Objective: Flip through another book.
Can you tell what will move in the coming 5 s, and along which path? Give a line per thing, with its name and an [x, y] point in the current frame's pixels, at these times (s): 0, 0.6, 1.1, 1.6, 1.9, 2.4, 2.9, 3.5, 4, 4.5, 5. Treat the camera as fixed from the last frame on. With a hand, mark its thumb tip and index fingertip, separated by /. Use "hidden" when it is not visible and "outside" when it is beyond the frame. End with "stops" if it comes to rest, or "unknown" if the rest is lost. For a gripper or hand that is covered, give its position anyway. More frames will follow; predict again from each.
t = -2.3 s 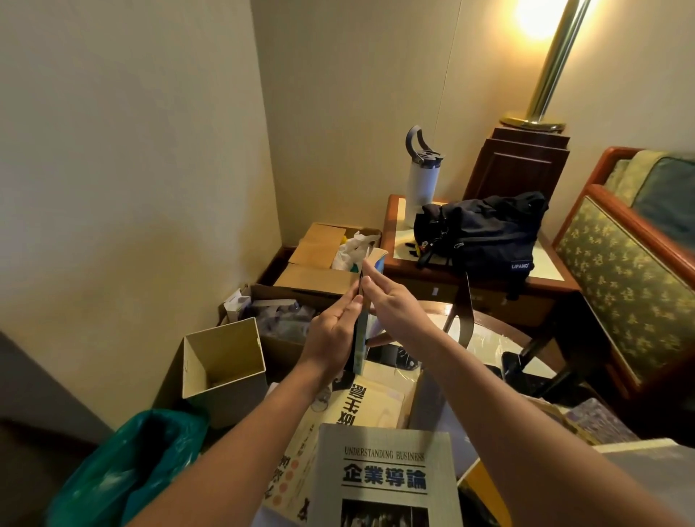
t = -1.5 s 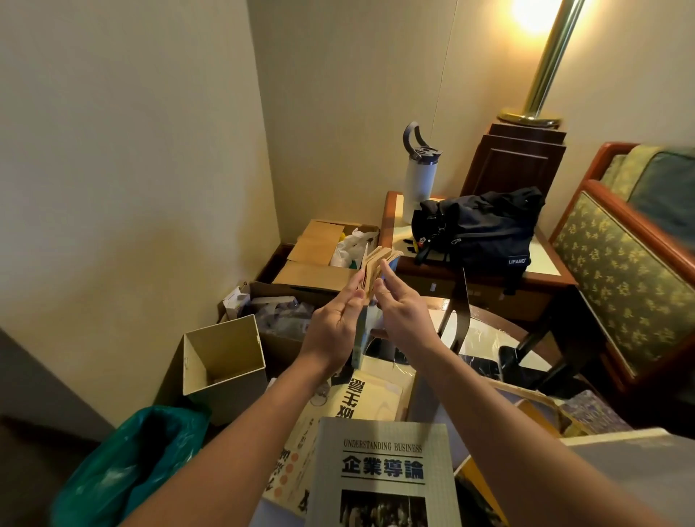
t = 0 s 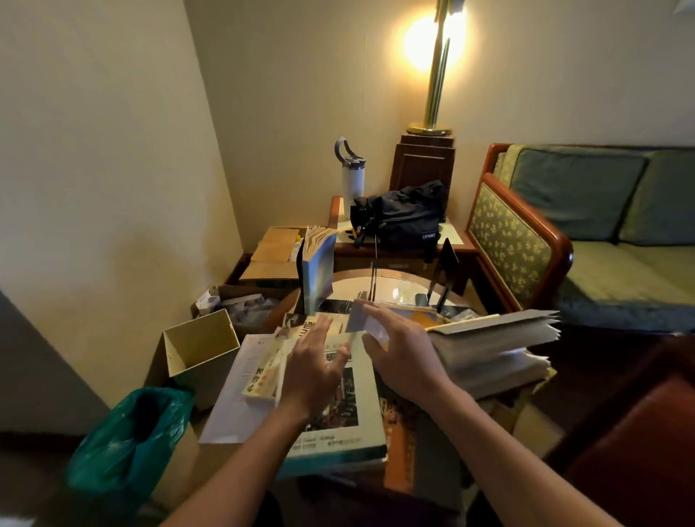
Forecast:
gray book with curled pages: [491, 353] [482, 360] [471, 362] [442, 359] [408, 344] [321, 372] [324, 369] [325, 371] [327, 366] [324, 359] [324, 368]
left hand: [347, 341]/[329, 314] [462, 360]/[497, 326] [468, 341]/[494, 322] [433, 321]/[441, 293] [376, 322]/[384, 292] [260, 384]/[259, 350] [270, 403]/[251, 366] [267, 408]/[247, 368] [270, 407]/[251, 367] [251, 381]/[253, 352] [271, 396]/[260, 357]
right hand: [363, 334]/[363, 300] [503, 372]/[522, 333] [494, 380]/[520, 344] [522, 403]/[516, 354] [482, 379]/[477, 327] [385, 386]/[364, 351] [313, 437]/[317, 369] [326, 444]/[328, 370] [321, 417]/[337, 361] [287, 421]/[304, 361] [268, 440]/[277, 377]

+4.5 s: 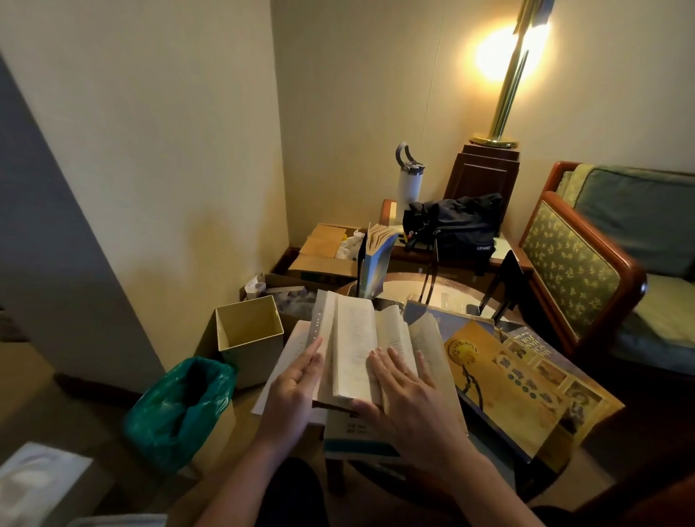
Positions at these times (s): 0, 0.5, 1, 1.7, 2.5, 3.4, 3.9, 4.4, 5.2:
gray book with curled pages: [375, 353] [373, 361] [375, 365] [372, 369] [380, 367] [383, 361] [374, 364] [375, 369] [387, 370]
left hand: [322, 356]/[323, 331] [337, 375]/[328, 337] [338, 382]/[329, 349] [328, 387]/[318, 342] [334, 387]/[326, 345] [333, 373]/[332, 338] [343, 379]/[331, 338] [336, 389]/[325, 341] [361, 393]/[331, 350]
right hand: [355, 399]/[370, 347] [334, 414]/[341, 359] [344, 407]/[341, 366] [342, 390]/[339, 354] [365, 418]/[350, 386] [380, 407]/[381, 355] [349, 401]/[338, 367] [341, 363]/[335, 332] [368, 378]/[362, 349]

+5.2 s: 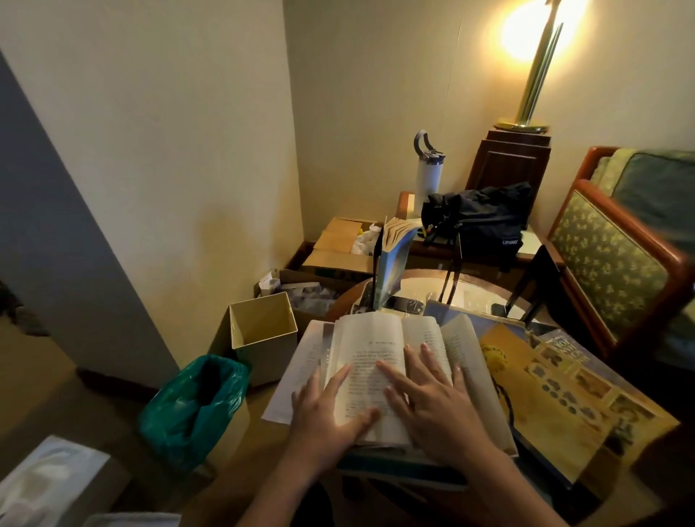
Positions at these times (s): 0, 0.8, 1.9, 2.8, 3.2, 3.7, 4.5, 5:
left hand: [377, 405]/[344, 356] [378, 355]/[370, 328] [379, 389]/[370, 353] [367, 392]/[339, 346] [372, 405]/[362, 369] [370, 411]/[359, 366] [356, 390]/[344, 346] [352, 383]/[330, 344]
right hand: [385, 389]/[378, 356] [387, 393]/[386, 351] [386, 393]/[385, 351] [387, 406]/[387, 364] [383, 430]/[373, 388] [398, 425]/[400, 367] [389, 437]/[401, 359] [376, 403]/[365, 369]

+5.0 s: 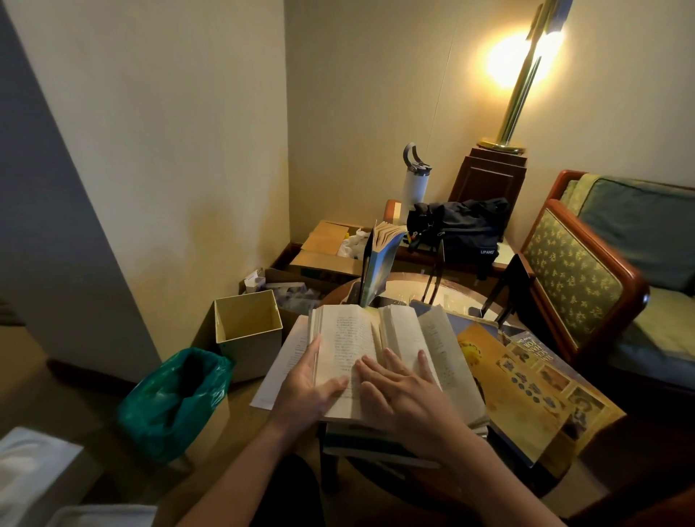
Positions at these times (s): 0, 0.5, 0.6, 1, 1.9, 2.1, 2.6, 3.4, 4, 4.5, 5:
left hand: [343, 368]/[323, 333] [349, 384]/[327, 345] [352, 382]/[333, 341] [363, 360]/[359, 334] [358, 367]/[358, 339] [358, 345]/[358, 322] [360, 407]/[358, 372] [356, 379]/[320, 337] [356, 375]/[328, 331] [340, 352]/[328, 320] [360, 386]/[333, 332]
right hand: [366, 383]/[355, 356] [369, 378]/[370, 345] [368, 379]/[369, 346] [377, 378]/[366, 349] [379, 376]/[380, 342] [377, 377]/[378, 343] [379, 384]/[379, 347] [408, 385]/[424, 331] [421, 377]/[444, 331] [353, 388]/[380, 333] [372, 378]/[373, 345]

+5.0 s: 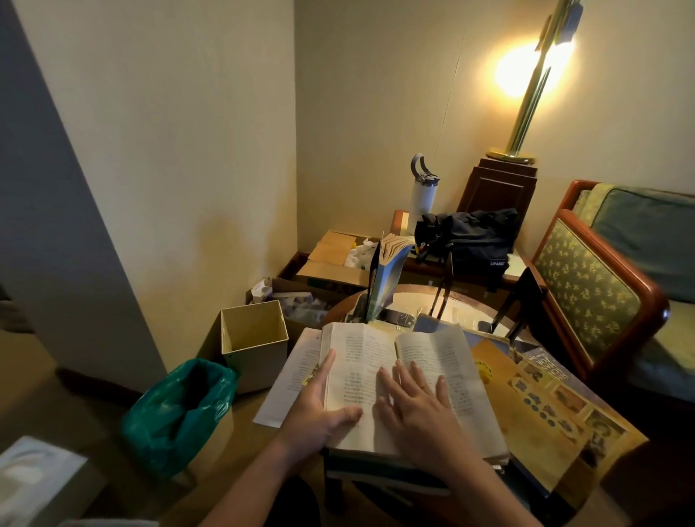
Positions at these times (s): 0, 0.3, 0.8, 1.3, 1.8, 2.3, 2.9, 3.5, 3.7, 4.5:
gray book with curled pages: [402, 391] [409, 405] [411, 407] [412, 406] [410, 406] [409, 406] [411, 406] [409, 404] [411, 402] [406, 390]
left hand: [365, 405]/[337, 348] [363, 406]/[339, 358] [378, 370]/[379, 342] [378, 424]/[381, 388] [375, 381]/[374, 353] [376, 390]/[372, 360] [374, 429]/[374, 389] [379, 412]/[346, 372] [378, 408]/[343, 367] [369, 392]/[336, 342]
right hand: [377, 398]/[379, 362] [389, 395]/[391, 362] [388, 396]/[391, 363] [391, 397]/[391, 364] [391, 396]/[389, 364] [390, 398]/[389, 364] [390, 399]/[388, 365] [454, 412]/[462, 380] [456, 415]/[469, 382] [441, 375]/[436, 321]

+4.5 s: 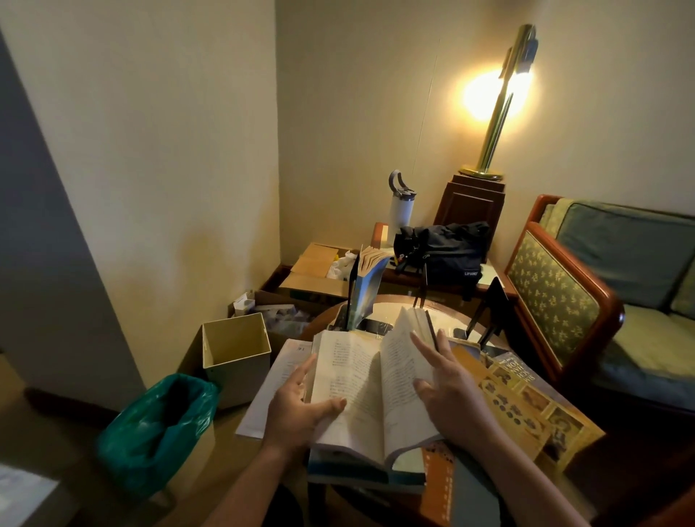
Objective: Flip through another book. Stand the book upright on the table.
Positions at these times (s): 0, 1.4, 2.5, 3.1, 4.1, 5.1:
gray book with curled pages: [381, 393] [373, 405] [374, 413] [376, 419] [435, 346] [412, 288]
left hand: [347, 397]/[316, 350] [376, 406]/[371, 368] [368, 393]/[347, 361] [377, 411]/[356, 365] [451, 381]/[441, 340] [406, 277]/[404, 262]
right hand: [414, 378]/[408, 327] [378, 392]/[386, 361] [377, 387]/[390, 359] [390, 437]/[405, 400] [432, 326]/[447, 306] [428, 266]/[436, 241]

